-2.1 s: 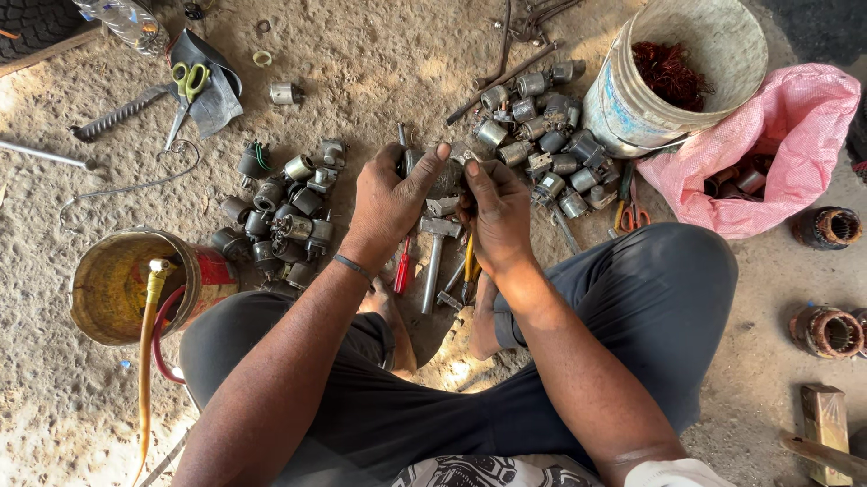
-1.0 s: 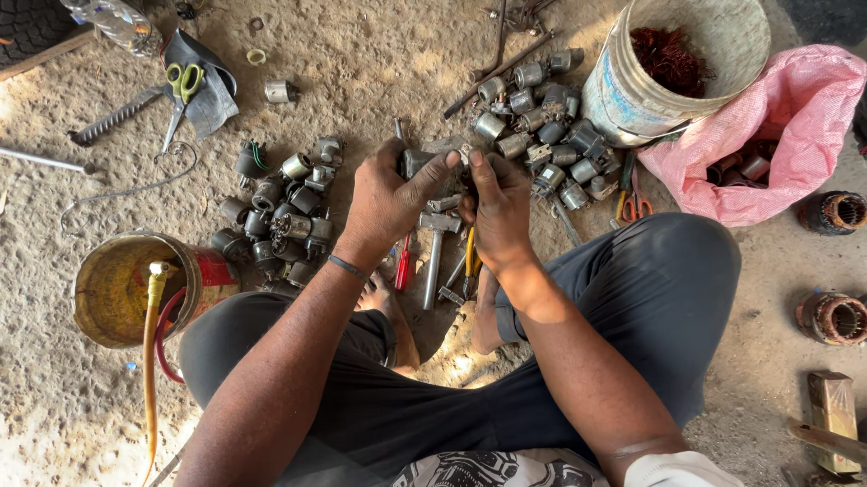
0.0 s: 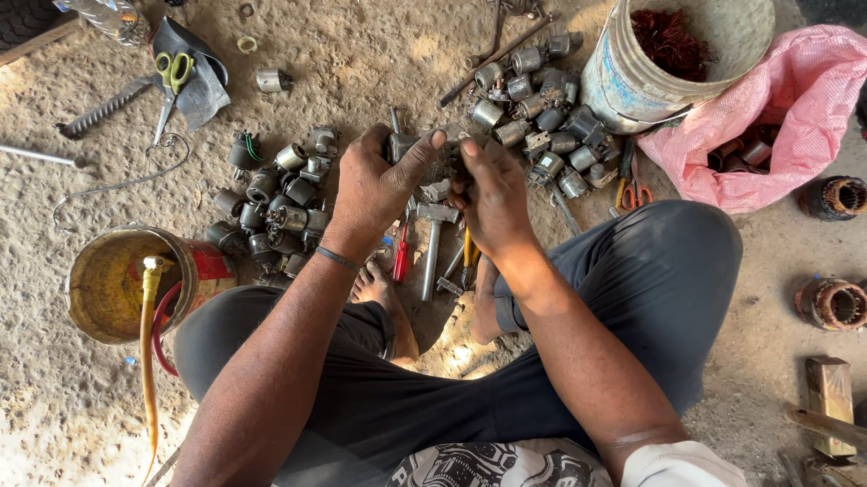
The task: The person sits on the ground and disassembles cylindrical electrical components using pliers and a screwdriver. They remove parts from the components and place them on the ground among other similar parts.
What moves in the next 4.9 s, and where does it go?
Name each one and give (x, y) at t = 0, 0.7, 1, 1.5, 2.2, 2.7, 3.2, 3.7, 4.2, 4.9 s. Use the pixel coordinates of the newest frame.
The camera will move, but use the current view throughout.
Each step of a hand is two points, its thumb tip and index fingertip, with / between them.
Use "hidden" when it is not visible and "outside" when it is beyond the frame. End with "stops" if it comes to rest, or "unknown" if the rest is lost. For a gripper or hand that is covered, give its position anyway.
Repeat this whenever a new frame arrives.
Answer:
left hand: (440, 142)/(407, 161) (440, 142)/(406, 161) (437, 139)/(402, 164) (436, 138)/(401, 164) (432, 134)/(395, 168) (431, 140)/(407, 168) (434, 141)/(405, 169) (436, 146)/(401, 170) (441, 150)/(410, 171) (431, 138)/(388, 174)
right hand: (466, 152)/(462, 159) (461, 157)/(454, 152) (461, 156)/(457, 153) (464, 156)/(457, 156) (470, 154)/(456, 156) (454, 171)/(460, 150) (486, 161)/(457, 163) (468, 163)/(462, 160) (467, 158)/(464, 171) (469, 153)/(459, 164)

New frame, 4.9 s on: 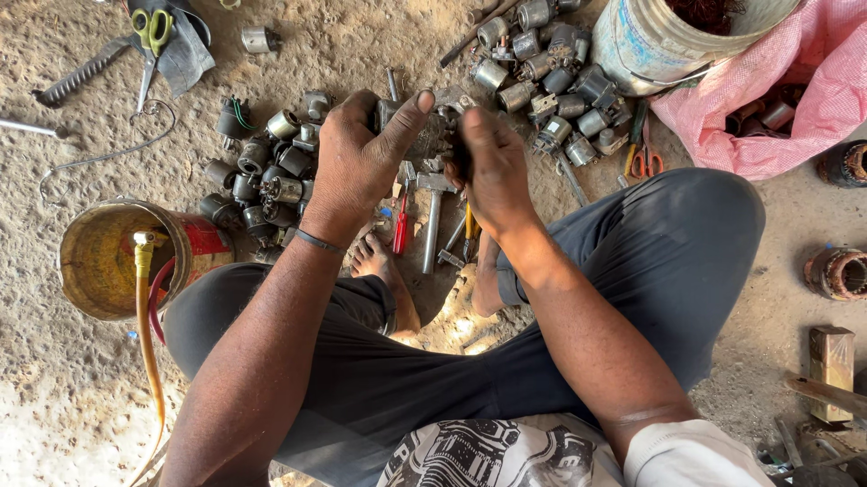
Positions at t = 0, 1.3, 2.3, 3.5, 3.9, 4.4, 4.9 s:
right hand: (470, 119)/(459, 131) (475, 111)/(467, 125) (476, 115)/(462, 118) (459, 132)/(458, 124) (458, 125)/(456, 116) stops

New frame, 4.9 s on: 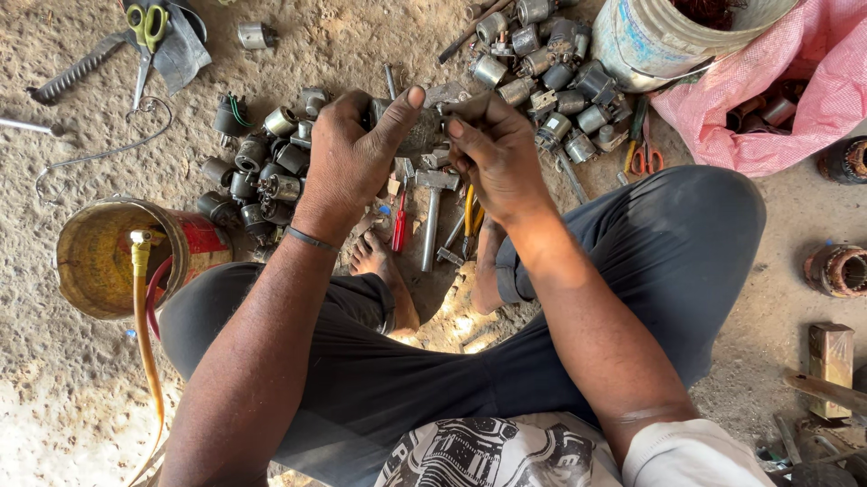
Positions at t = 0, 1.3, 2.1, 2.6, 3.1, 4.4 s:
left hand: (418, 99)/(380, 142) (425, 105)/(382, 142) (424, 102)/(381, 141) (407, 89)/(390, 137) (431, 106)/(382, 143) (402, 86)/(392, 131)
right hand: (454, 125)/(454, 122) (465, 101)/(467, 150) (462, 104)/(459, 141) (460, 117)/(458, 112) (460, 108)/(452, 145) (457, 126)/(442, 107)

